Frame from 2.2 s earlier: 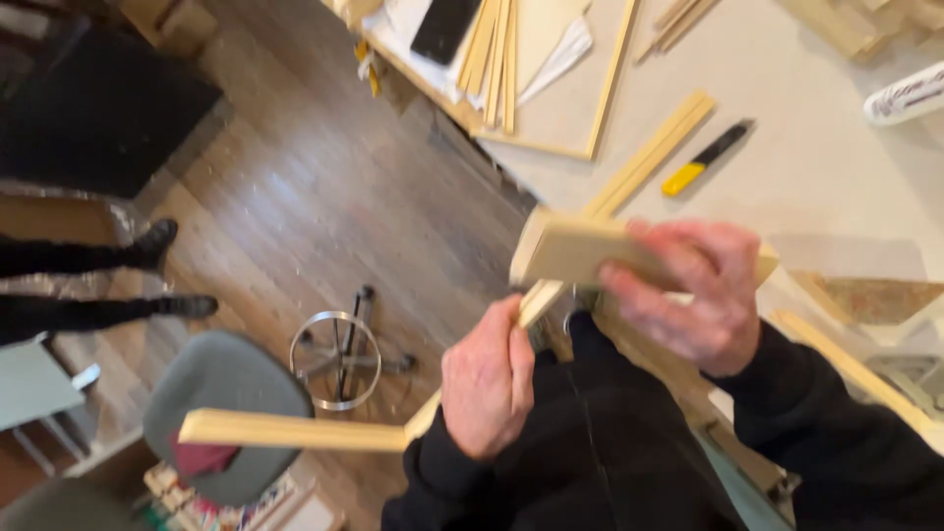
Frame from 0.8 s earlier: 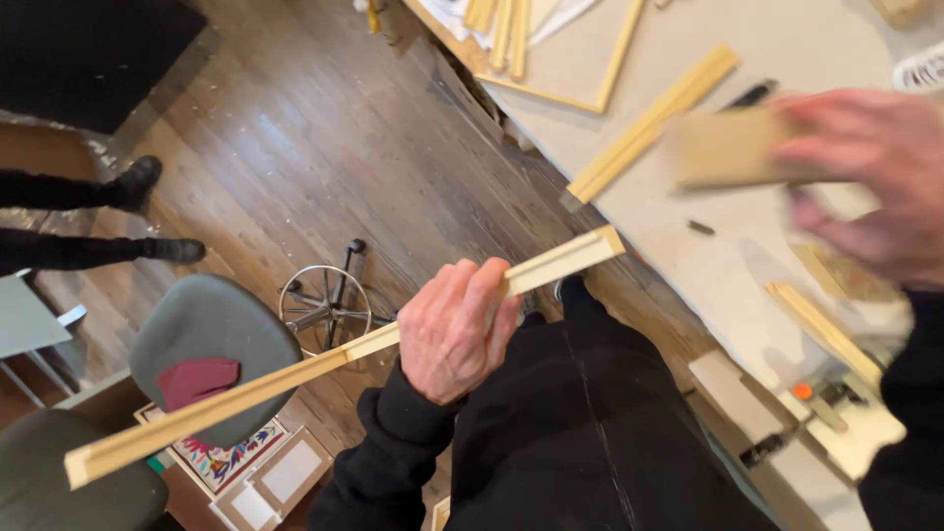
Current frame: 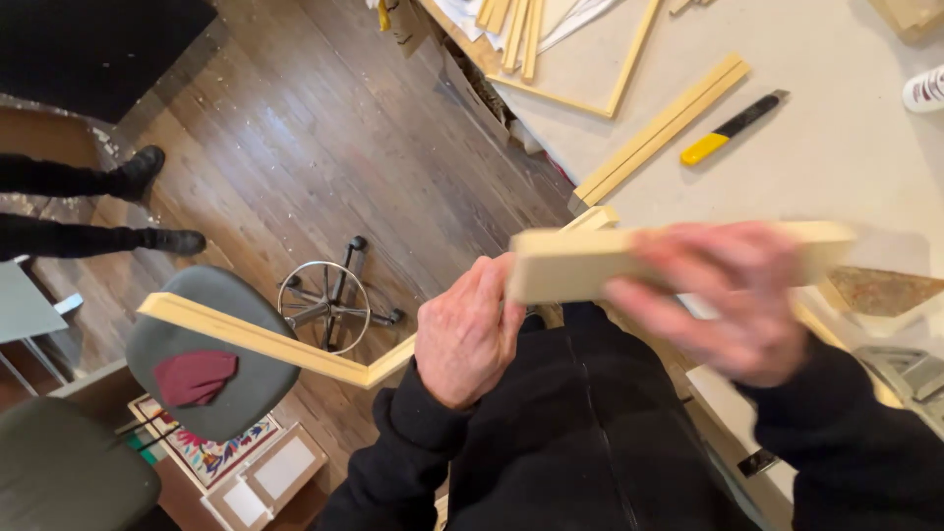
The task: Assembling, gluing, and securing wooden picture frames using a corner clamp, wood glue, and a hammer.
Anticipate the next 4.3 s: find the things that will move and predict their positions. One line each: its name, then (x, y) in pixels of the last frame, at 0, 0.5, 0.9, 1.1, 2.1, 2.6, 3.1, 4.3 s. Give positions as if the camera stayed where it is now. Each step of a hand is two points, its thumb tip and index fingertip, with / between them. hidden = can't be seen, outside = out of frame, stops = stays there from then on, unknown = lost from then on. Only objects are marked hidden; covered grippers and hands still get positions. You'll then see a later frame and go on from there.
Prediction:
wooden sanding block: (679, 260) (679, 243) (822, 113) (734, 171) (625, 243) (688, 201) (801, 173) (815, 38)
white glue bottle with brown nozzle: (926, 90) (926, 90) (926, 90) (926, 90) (926, 90) (926, 90) (926, 90) outside
L-shaped wooden frame half: (367, 378) (363, 385) (365, 380) (399, 376) (423, 373) (349, 327) (359, 314) (456, 250)
left hand: (522, 295)/(517, 264) (526, 286)/(517, 264) (527, 281)/(518, 260) (513, 272)/(522, 267) (519, 294)/(540, 296) (498, 268)/(489, 222) (491, 266)/(488, 219) (563, 217)/(578, 176)
right hand: (644, 282)/(632, 278) (642, 259)/(640, 247) (821, 176)/(855, 117) (706, 233)/(756, 187) (666, 230)/(658, 197) (700, 239)/(713, 157) (809, 178)/(829, 131) outside

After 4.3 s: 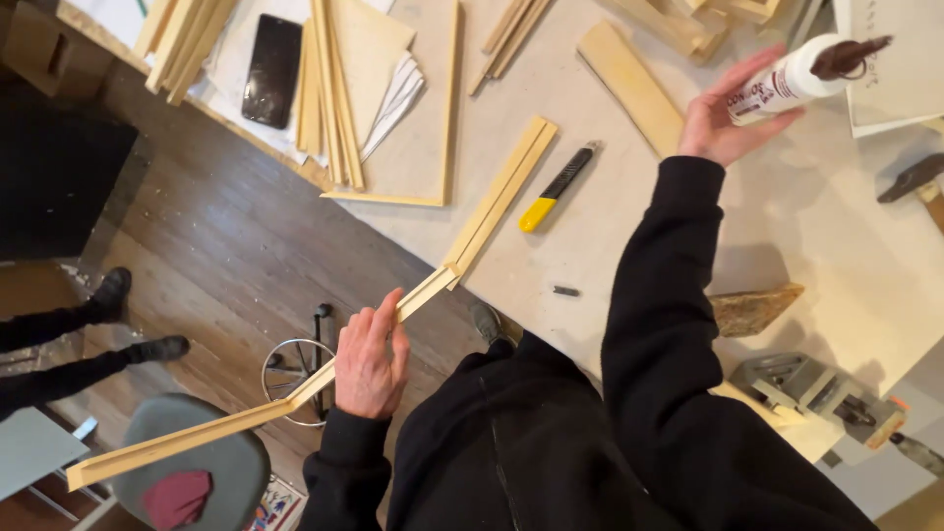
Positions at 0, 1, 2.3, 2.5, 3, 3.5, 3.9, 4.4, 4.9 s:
white glue bottle with brown nozzle: (789, 81) outside outside outside outside outside outside outside outside
L-shaped wooden frame half: (291, 404) outside outside outside outside (357, 428) (364, 419) (368, 411) (368, 408)
left hand: (398, 325)/(395, 287) (344, 446)/(315, 431) (360, 448)/(332, 429) (363, 448)/(334, 429) (365, 450)/(338, 431) (471, 374)/(458, 367) (483, 374)/(468, 368) (488, 371)/(471, 366) (489, 368)/(475, 359)
right hand: (811, 106)/(781, 45) (474, 328)/(495, 248) (492, 301)/(480, 267) (485, 301)/(481, 269) (475, 285)/(476, 256) unknown

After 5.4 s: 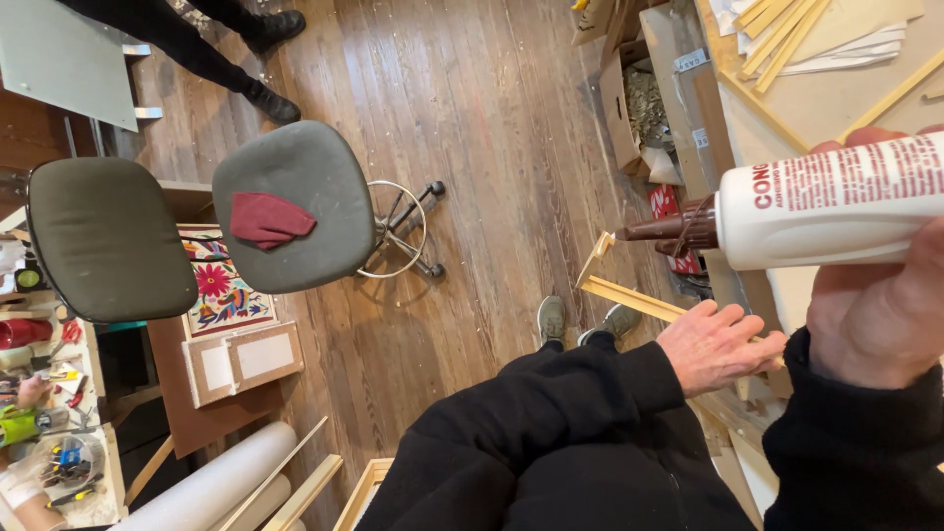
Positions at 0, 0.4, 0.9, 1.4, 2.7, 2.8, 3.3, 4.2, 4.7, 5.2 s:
white glue bottle with brown nozzle: (832, 202) (824, 195) (879, 192) outside hidden hidden hidden hidden hidden hidden
L-shaped wooden frame half: (584, 282) (583, 277) (587, 280) (549, 284) (503, 327) (483, 322) (494, 299) (495, 289) stops
left hand: (770, 360)/(763, 342) (765, 355)/(775, 335) (768, 365)/(769, 346) (706, 335)/(713, 314) (703, 336)/(692, 320) (683, 342)/(677, 324) (666, 337)/(670, 311) stops
right hand: (927, 239)/(902, 167) (922, 227)/(875, 169) outside outside outside (935, 361)/(941, 328) (854, 372)/(840, 336) (864, 370)/(849, 331) (854, 367)/(835, 324) (846, 365)/(831, 325)

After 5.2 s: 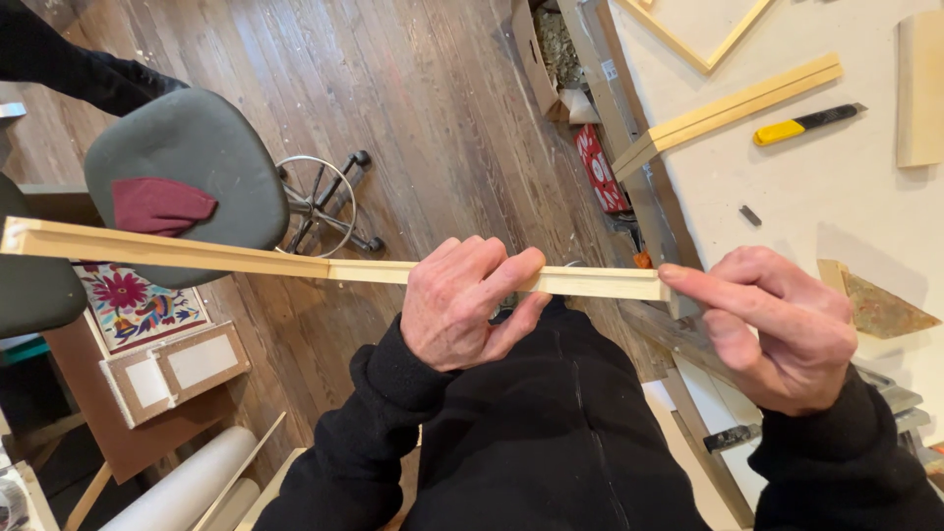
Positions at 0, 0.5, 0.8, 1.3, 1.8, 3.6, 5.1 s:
L-shaped wooden frame half: (329, 268) (333, 267) (330, 271) (337, 273) (339, 276) (546, 353) (463, 240)
left hand: (543, 295)/(535, 264) (546, 296)/(537, 266) (547, 296)/(538, 269) (548, 301)/(540, 269) (552, 304)/(543, 276) (489, 191)/(504, 106) (614, 270)/(672, 218)
right hand: (703, 303)/(687, 263) (708, 304)/(688, 261) (715, 310)/(692, 267) (736, 323)/(706, 278) (734, 347)/(694, 286) unknown

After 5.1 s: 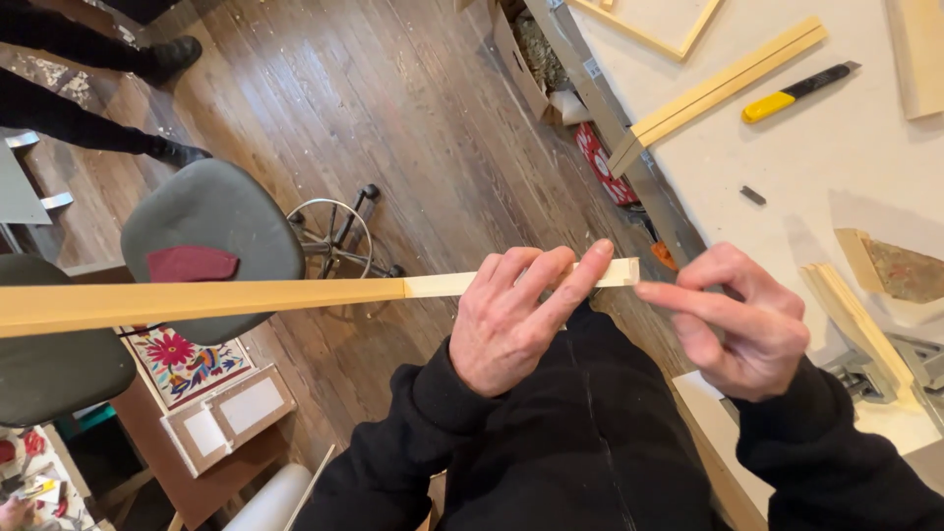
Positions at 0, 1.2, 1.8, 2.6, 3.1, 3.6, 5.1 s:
left hand: (565, 293)/(604, 240) (568, 297)/(610, 238) (566, 299)/(601, 239) (565, 305)/(602, 244) (567, 306)/(604, 252) (575, 316)/(612, 267) (759, 195)/(767, 164)
right hand: (673, 299)/(657, 277) (690, 304)/(672, 280) (670, 307)/(658, 269) (671, 311)/(657, 274) (692, 309)/(676, 273) (707, 266)/(683, 246) unknown

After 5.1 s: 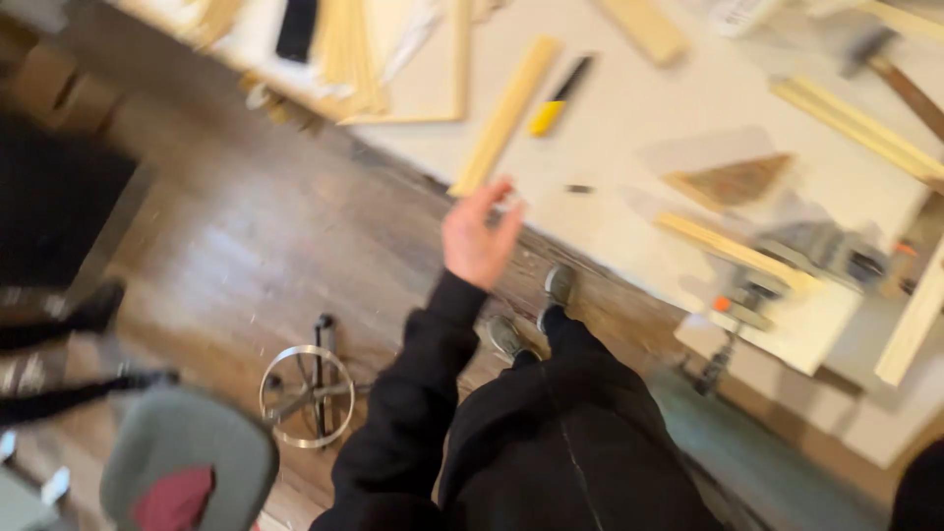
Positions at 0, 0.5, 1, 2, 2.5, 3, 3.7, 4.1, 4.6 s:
white glue bottle with brown nozzle: (742, 12) (742, 12) (742, 12) (742, 12) (768, 17) (640, 72) (515, 68) (502, 75) (513, 79)
L-shaped wooden frame half: hidden (898, 263) (879, 238) (842, 191) (838, 217) hidden hidden hidden hidden
L-shaped wooden frame half: (459, 117) (432, 109) (458, 79) (448, 190) (407, 294) (368, 378) (354, 404) (348, 412) (351, 413)
left hand: (520, 201)/(507, 180) (454, 94)/(429, 68) (459, 86)/(443, 71) (502, 138)/(509, 118) (488, 236)/(492, 192) (468, 275)/(449, 255) (463, 286)/(437, 267) stops

